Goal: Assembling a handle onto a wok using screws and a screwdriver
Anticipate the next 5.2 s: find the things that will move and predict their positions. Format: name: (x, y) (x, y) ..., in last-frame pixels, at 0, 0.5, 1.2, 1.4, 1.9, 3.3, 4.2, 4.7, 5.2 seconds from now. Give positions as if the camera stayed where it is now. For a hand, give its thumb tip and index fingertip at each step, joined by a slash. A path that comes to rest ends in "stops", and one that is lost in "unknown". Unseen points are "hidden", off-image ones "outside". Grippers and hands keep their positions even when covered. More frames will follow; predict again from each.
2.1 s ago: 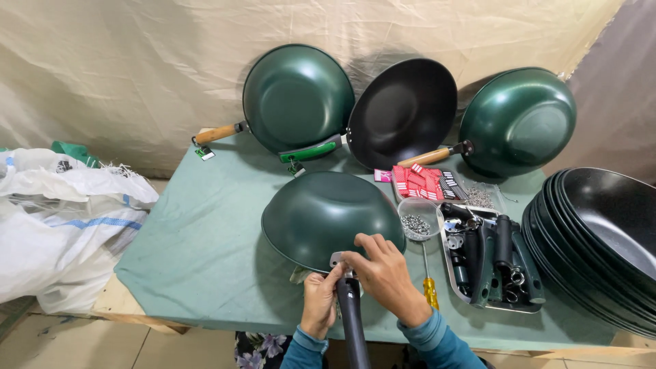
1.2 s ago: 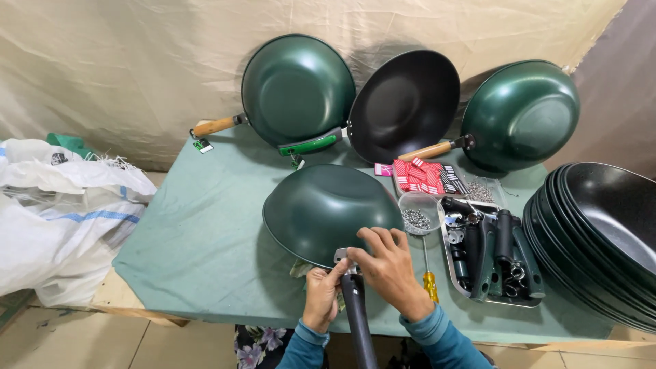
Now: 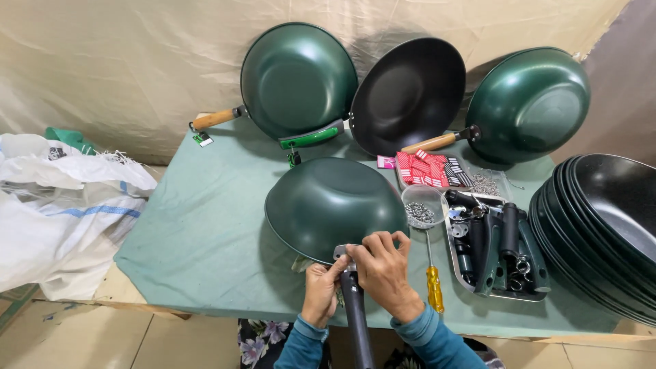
dark green wok: (336, 209) (336, 209) (334, 217) (333, 216) (338, 222) stops
black handle with metal bracket: (355, 307) (352, 308) (339, 318) (336, 316) (336, 284) stops
left hand: (347, 257)/(347, 270) (345, 259)/(337, 277) (335, 268)/(335, 273) (330, 274)/(327, 276) (331, 269)/(332, 253) (406, 214)/(412, 207) (409, 213)/(413, 207) (410, 215)/(415, 207) (418, 208)/(422, 200)
right hand: (360, 245)/(351, 252) (352, 249)/(355, 264) (338, 264)/(343, 274) (336, 264)/(341, 274) (347, 266)/(345, 269) (422, 204)/(422, 206) (426, 199)/(423, 204) (420, 206)/(422, 209) (421, 204)/(421, 207)

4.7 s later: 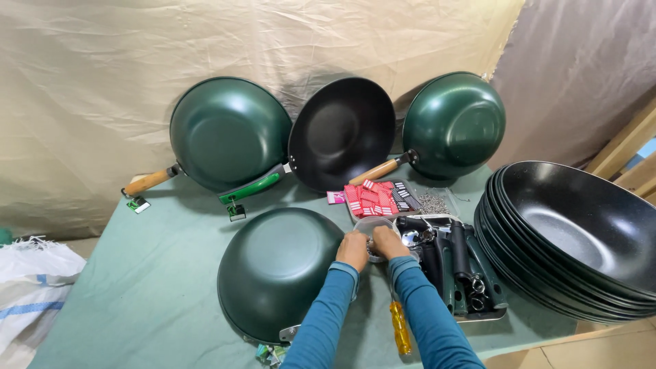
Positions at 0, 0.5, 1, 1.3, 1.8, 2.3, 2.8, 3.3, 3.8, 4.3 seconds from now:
black handle with metal bracket: (289, 334) (289, 334) (289, 334) (289, 334) (289, 334) (289, 334) outside outside outside outside
small silver screw: hidden (370, 238) (343, 282) (337, 304) (346, 324) (348, 336) (346, 332) hidden hidden hidden
left hand: (363, 249)/(367, 240) (366, 245)/(368, 235) (343, 290)/(339, 275) (336, 306)/(334, 291) (269, 347)/(274, 337) (273, 348)/(266, 339) (288, 337)/(271, 331) (287, 328)/(302, 328) (276, 328)/(307, 344) (296, 329)/(305, 354)
right hand: (374, 236)/(377, 239) (365, 242)/(366, 244) (349, 287)/(344, 279) (336, 306)/(329, 293) (349, 333)/(341, 307) (353, 329)/(346, 322) (354, 332)/(347, 321) (352, 329)/(340, 351) (319, 368)/outside (323, 365)/outside

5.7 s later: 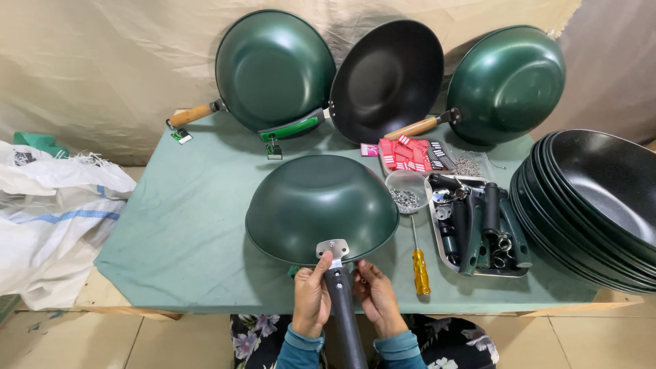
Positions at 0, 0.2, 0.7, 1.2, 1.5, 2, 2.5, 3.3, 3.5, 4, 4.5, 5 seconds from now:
right hand: (361, 263)/(361, 265) (353, 268)/(353, 266) (353, 263)/(356, 257) (341, 258)/(340, 246) (338, 258)/(339, 247) (338, 259)/(337, 247) (340, 255)/(334, 246) (397, 261)/(396, 243) (403, 257)/(405, 242) (352, 264)/(350, 251) (346, 260)/(345, 248) (339, 259)/(344, 253)

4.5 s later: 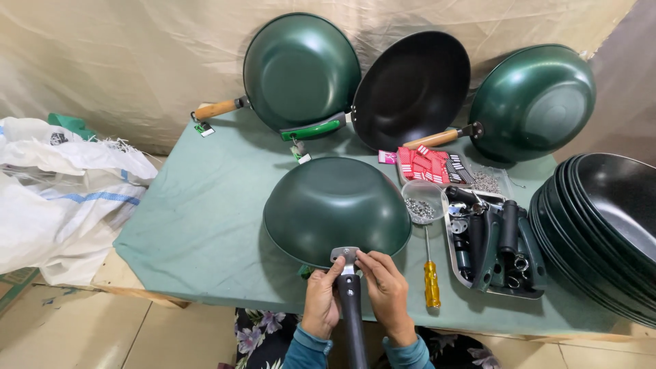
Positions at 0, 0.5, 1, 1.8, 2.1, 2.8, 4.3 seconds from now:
right hand: (359, 264)/(359, 252) (352, 262)/(358, 257) (353, 263)/(355, 255) (352, 264)/(358, 258) (356, 263)/(361, 261) (378, 270)/(363, 273) (357, 260)/(359, 260)

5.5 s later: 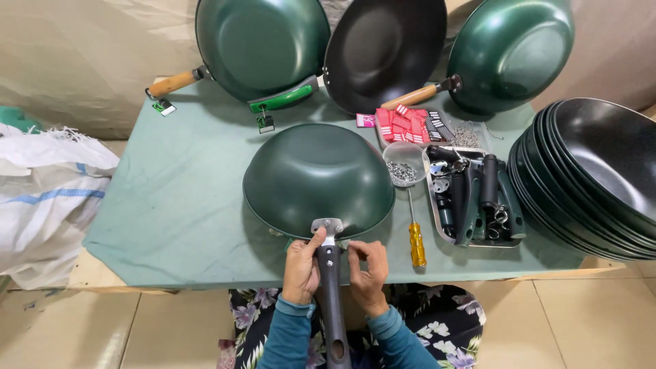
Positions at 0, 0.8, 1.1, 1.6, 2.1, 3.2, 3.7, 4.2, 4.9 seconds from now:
green floral rag: (341, 246) (356, 254) (393, 255) stops
small silver screw: hidden hidden hidden hidden hidden (406, 153) (415, 205) (368, 237) hidden
right hand: (351, 245)/(350, 242) (381, 246)/(378, 235) (427, 229)/(418, 220) (403, 165)/(399, 161) (399, 173)/(398, 170) (407, 157)/(406, 150) (418, 209)/(415, 199) (372, 245)/(369, 232) (344, 237)/(345, 231)

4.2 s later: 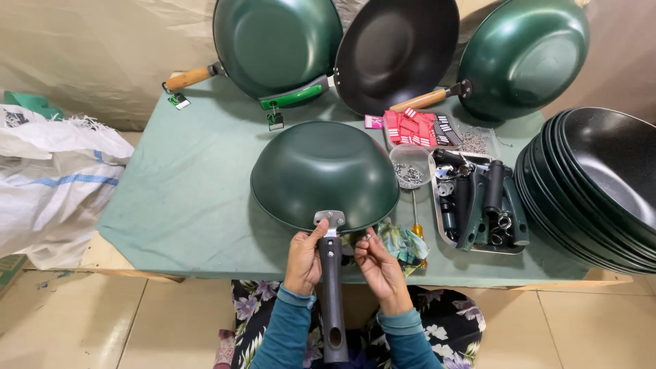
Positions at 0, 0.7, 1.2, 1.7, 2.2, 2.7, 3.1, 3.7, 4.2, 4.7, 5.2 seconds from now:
left hand: (327, 221)/(328, 234) (317, 222)/(316, 231) (318, 220)/(319, 223) (318, 221)/(319, 221) (319, 223)/(319, 222) (318, 223)/(318, 222) (316, 222)/(317, 226) (315, 221)/(313, 233) stops
right hand: (371, 242)/(369, 230) (345, 234)/(345, 228) (332, 231)/(338, 229) (367, 241)/(370, 237) (379, 252)/(381, 246) (339, 227)/(340, 220) (349, 233)/(348, 227) (359, 231)/(356, 221) (318, 218)/(315, 222) (315, 223)/(322, 222) (310, 224)/(327, 221)

